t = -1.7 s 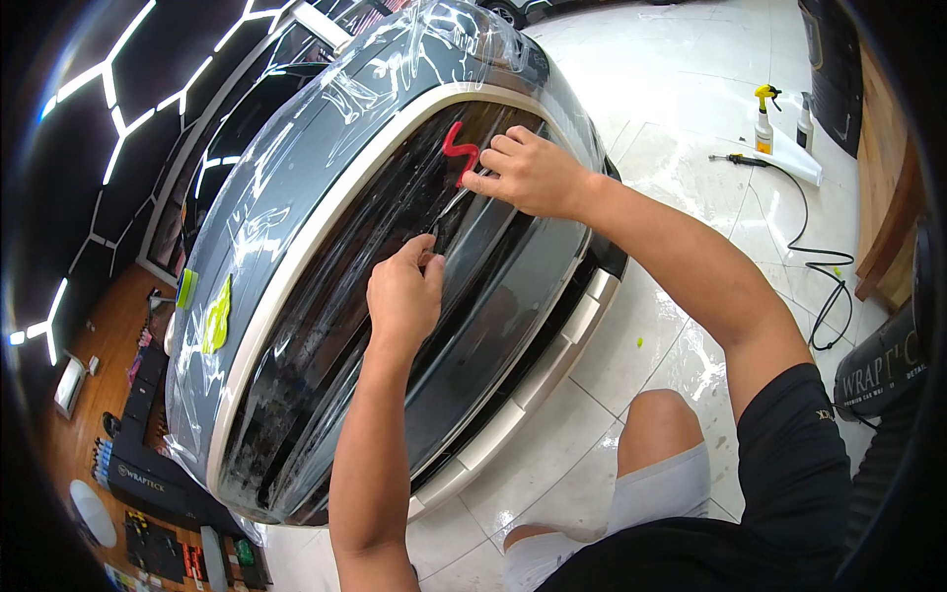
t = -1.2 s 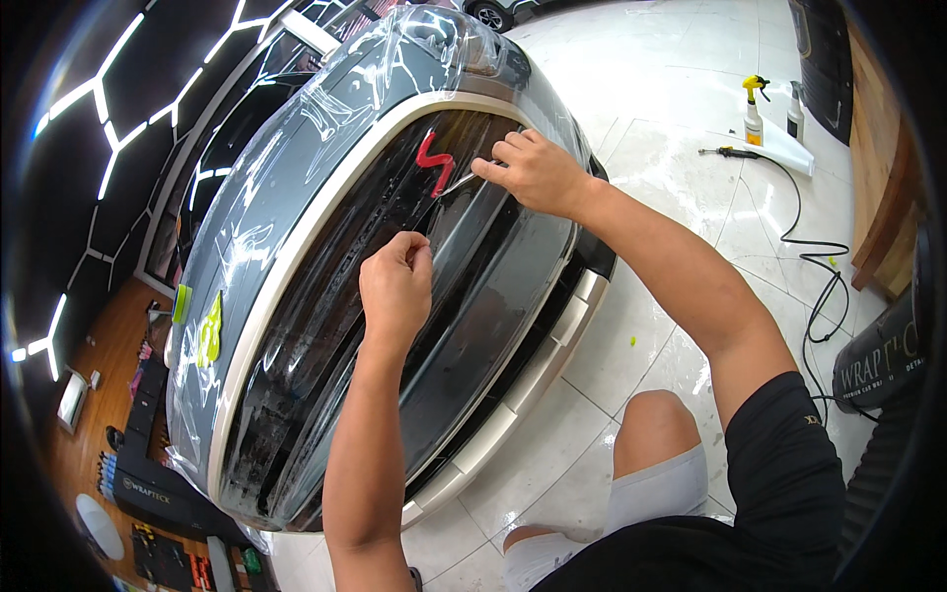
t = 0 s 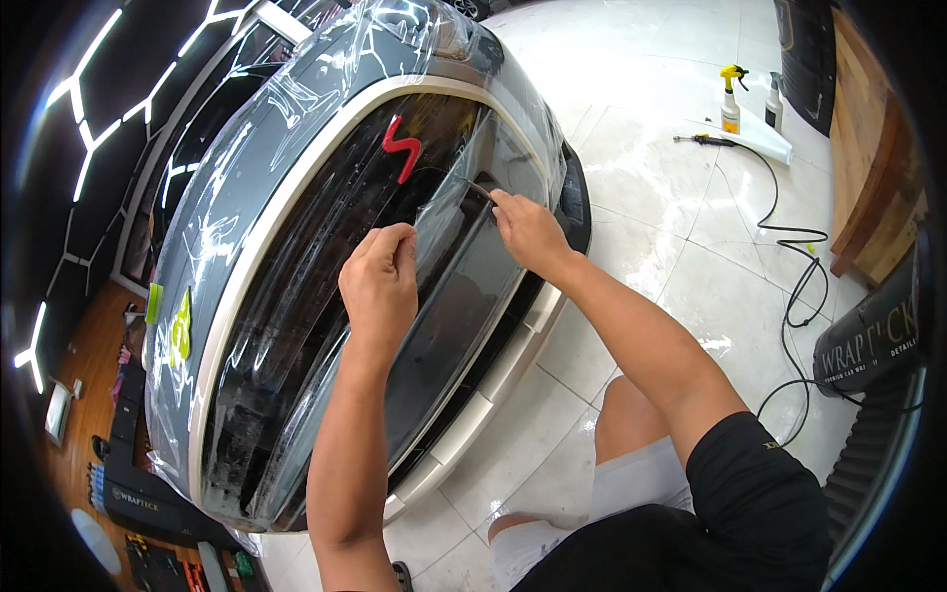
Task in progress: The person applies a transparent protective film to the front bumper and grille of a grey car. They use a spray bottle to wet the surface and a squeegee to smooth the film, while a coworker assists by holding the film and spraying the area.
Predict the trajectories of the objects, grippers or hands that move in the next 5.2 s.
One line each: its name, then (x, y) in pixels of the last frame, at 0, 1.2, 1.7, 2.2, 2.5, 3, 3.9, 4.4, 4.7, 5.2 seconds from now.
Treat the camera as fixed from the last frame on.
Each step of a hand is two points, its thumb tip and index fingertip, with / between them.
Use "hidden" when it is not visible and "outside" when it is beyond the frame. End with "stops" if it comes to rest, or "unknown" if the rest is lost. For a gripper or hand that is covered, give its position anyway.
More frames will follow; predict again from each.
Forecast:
silver utility knife: (482, 191) (502, 246) (493, 270) (515, 276) (503, 275) (485, 269) (478, 287) (467, 311) (460, 320) (454, 331)
piece of transparent protective film: (402, 348) (444, 321) (454, 316) (457, 302) (454, 309) (458, 304) (461, 312) (460, 346) (454, 362) (460, 355)
left hand: (410, 240)/(408, 234) (438, 276)/(440, 268) (442, 281)/(443, 275) (451, 291)/(420, 225) (442, 264)/(448, 234) (457, 257)/(451, 256) (466, 270)/(464, 266) (477, 295)/(482, 287) (477, 299)/(480, 291) (472, 295)/(474, 288)
right hand: (498, 211)/(496, 196) (504, 259)/(505, 248) (489, 279)/(487, 273) (512, 279)/(507, 278) (501, 285)/(497, 286) (483, 281)/(481, 280) (476, 289)/(473, 294) (463, 312)/(462, 320) (458, 320)/(457, 326) (449, 333)/(450, 339)

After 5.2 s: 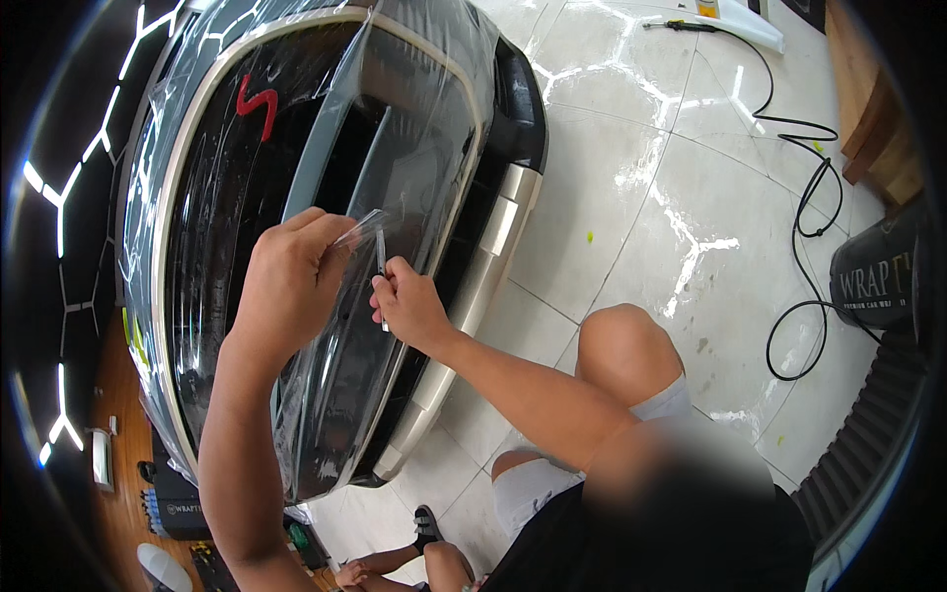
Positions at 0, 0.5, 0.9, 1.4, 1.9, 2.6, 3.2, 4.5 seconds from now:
silver utility knife: (382, 275) (368, 319) (358, 373) (350, 429) hidden hidden (366, 442) (351, 429)
piece of transparent protective film: (343, 318) (331, 350) (364, 348) (398, 332) (356, 418) (345, 498) (316, 498) (297, 498)
left hand: (345, 243)/(349, 234) (355, 250)/(353, 242) (365, 276)/(353, 278) (384, 343)/(371, 327) (430, 401)/(414, 343) (344, 546)/(311, 472) (279, 476)/(279, 468) (265, 494)/(261, 475)
right hand: (375, 279)/(380, 285) (361, 321)/(369, 328) (351, 360)/(358, 363) (344, 405)/(353, 407) (340, 430)/(345, 425) (348, 440)/(336, 427) (363, 440)/(366, 439) (346, 432)/(350, 428)

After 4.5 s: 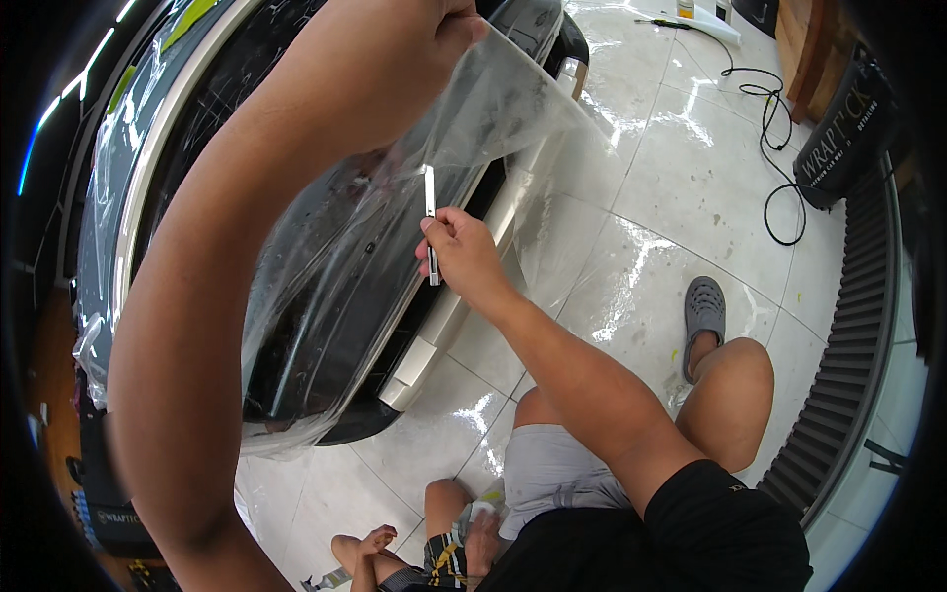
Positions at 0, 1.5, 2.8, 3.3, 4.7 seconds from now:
silver utility knife: (431, 223) (366, 348) (398, 380) (323, 427) (272, 406)
piece of transparent protective film: (451, 148) (439, 284) (320, 380) (323, 395) (306, 397)
left hand: (484, 29)/(448, 41) (582, 201)/(547, 149) (299, 429)/(302, 369) (261, 356)/(263, 348) (274, 366)/(263, 355)
right hand: (428, 220)/(424, 229) (362, 341)/(363, 351) (386, 388)/(390, 382) (331, 445)/(340, 436) (279, 419)/(293, 416)

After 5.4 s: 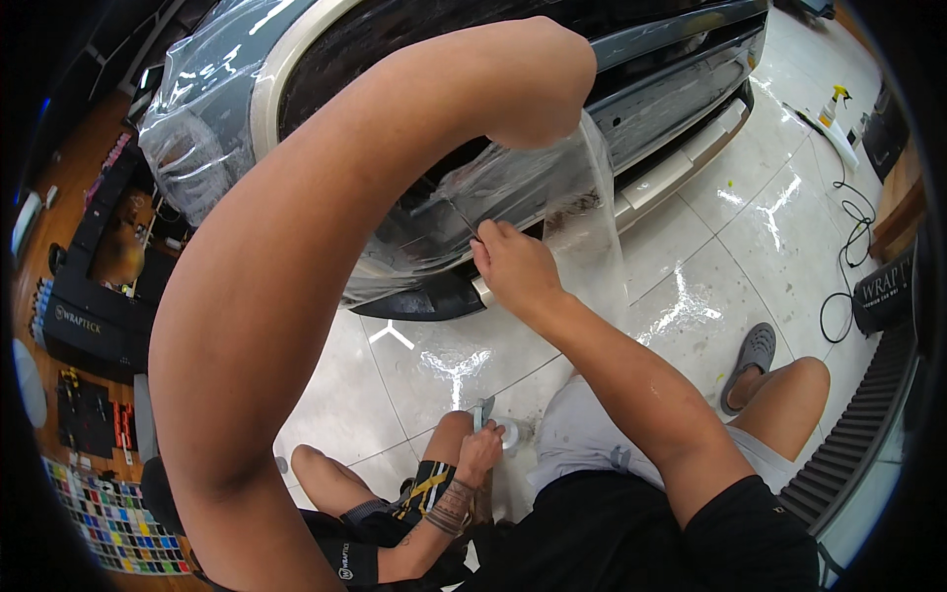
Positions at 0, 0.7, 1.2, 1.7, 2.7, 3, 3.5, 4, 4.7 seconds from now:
silver utility knife: (471, 228) (496, 230) (513, 223) (534, 210) (561, 187) (592, 181) (786, 329) (794, 256) (858, 177)
piece of transparent protective film: (565, 192) (558, 198) (558, 183) (581, 175) (607, 172) (700, 181) (702, 282) (710, 340) hidden
left hand: (556, 111)/(524, 108) (552, 123)/(543, 126) (546, 112)/(528, 119) (581, 107)/(541, 118) (624, 111)/(584, 117) (735, 94)/(698, 93) (711, 207)/(690, 200) (727, 282)/(719, 278) (662, 326)/(653, 318)
right hand: (476, 247)/(487, 244) (509, 248)/(516, 244) (532, 238)/(537, 231) (558, 221)/(561, 215) (591, 197)/(588, 192) (624, 203)/(621, 197) (792, 342)/(782, 338) (801, 270)/(792, 252) (859, 192)/(853, 183)

